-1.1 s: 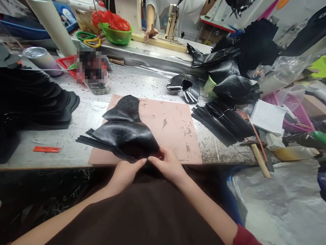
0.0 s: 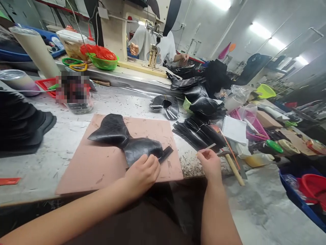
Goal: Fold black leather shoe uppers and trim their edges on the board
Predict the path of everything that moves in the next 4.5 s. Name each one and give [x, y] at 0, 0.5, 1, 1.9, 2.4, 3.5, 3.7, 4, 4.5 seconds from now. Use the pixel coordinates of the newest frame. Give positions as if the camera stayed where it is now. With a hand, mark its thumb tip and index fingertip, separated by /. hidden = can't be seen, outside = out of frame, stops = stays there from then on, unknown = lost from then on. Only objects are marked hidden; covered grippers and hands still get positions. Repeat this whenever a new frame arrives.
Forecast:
small metal blade: [209, 148] [156, 166] stops
left hand: [152, 167]/[154, 169] [140, 176]/[146, 169] [142, 177]/[147, 172] stops
right hand: [196, 153]/[198, 153] [159, 162]/[156, 168] [156, 163]/[154, 169] stops

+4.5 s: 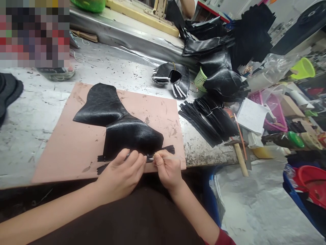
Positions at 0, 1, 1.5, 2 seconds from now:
black leather shoe upper: [121, 120] [119, 127] [108, 151] [108, 151]
thin black strip: hidden hidden [231, 135] outside
left hand: [138, 167]/[144, 160] [112, 146]/[110, 143] [64, 198]/[60, 194] unknown
right hand: [157, 155]/[153, 162] [132, 168]/[135, 154] [233, 117]/[244, 119] [40, 110]/[33, 103]

